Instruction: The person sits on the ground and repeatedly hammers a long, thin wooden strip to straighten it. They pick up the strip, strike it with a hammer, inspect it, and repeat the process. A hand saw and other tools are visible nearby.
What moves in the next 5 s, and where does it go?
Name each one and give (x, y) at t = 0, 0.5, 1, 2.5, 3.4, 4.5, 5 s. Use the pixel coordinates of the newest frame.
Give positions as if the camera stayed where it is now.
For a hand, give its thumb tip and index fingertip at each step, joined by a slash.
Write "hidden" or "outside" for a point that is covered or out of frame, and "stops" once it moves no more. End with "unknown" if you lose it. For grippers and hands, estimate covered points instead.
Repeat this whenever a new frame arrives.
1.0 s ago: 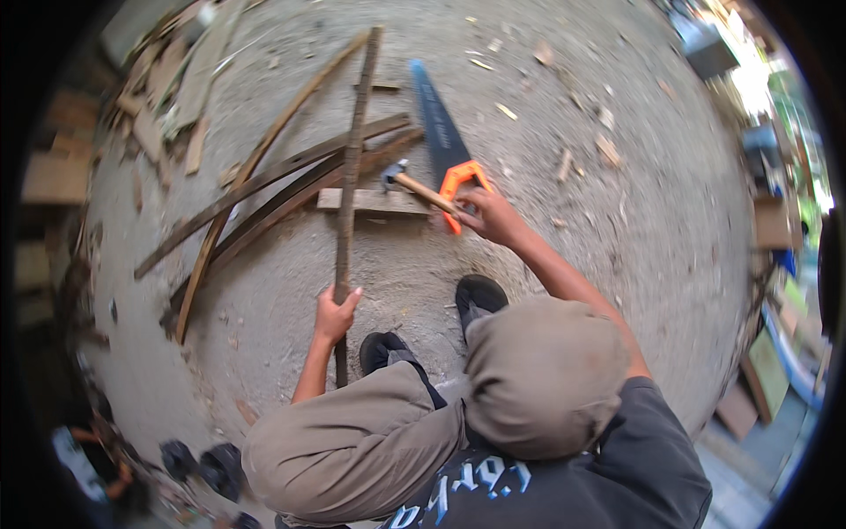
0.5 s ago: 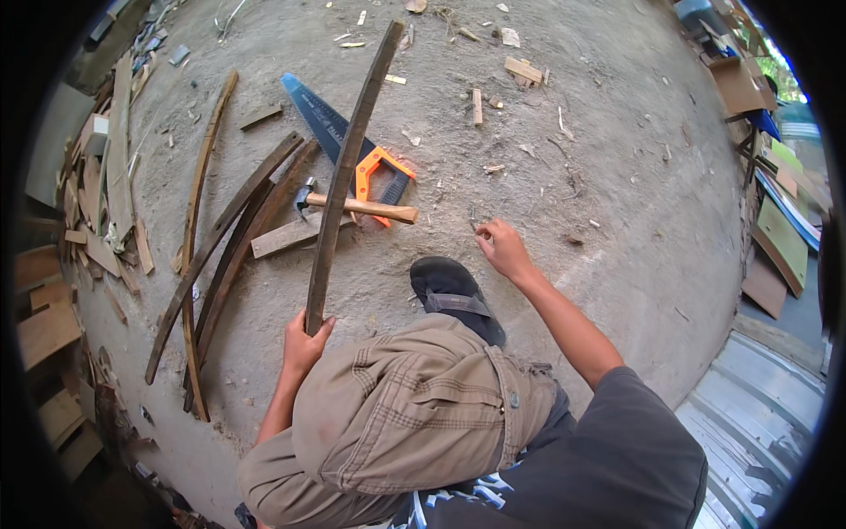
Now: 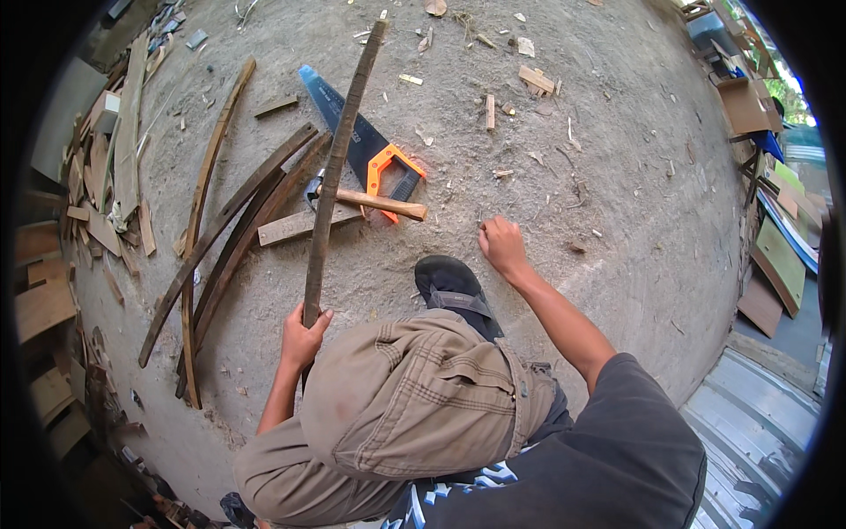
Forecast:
long dark wooden strip: (329, 189) (324, 205) (197, 269) (246, 336) (306, 244) (320, 268) (314, 287)
claw hammer with wooden handle: (364, 200) (364, 200) (364, 200) (364, 200) (357, 175) (317, 213) (315, 216)
left hand: (330, 312)/(320, 318) (332, 311)/(321, 317) (272, 354)/(272, 363) (254, 345)/(233, 337) (322, 284)/(316, 293) (325, 313)/(331, 328) (283, 266)/(285, 280)
right hand: (482, 233)/(486, 231) (478, 206)/(474, 206) (331, 187)/(329, 185) (346, 226)/(341, 198) (368, 181)/(387, 191) (321, 259)/(325, 237) (291, 196)/(302, 196)

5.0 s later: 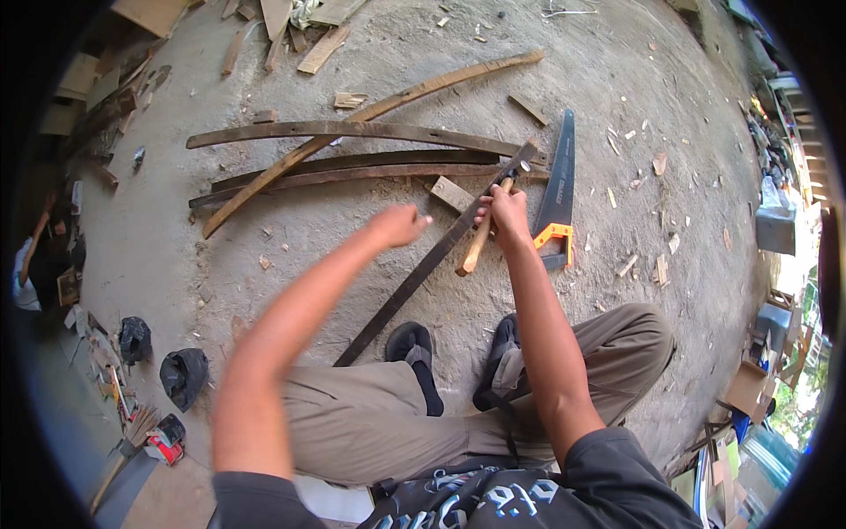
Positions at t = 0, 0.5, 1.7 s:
long dark wooden strip: (434, 258) (456, 239) (453, 242)
claw hammer with wooden handle: (490, 217) (487, 237) (469, 240)
left hand: (431, 221)/(410, 227) (443, 247)/(436, 257) (437, 248)/(433, 258)
right hand: (494, 187)/(496, 194) (497, 194)/(492, 207) (482, 205)/(488, 211)

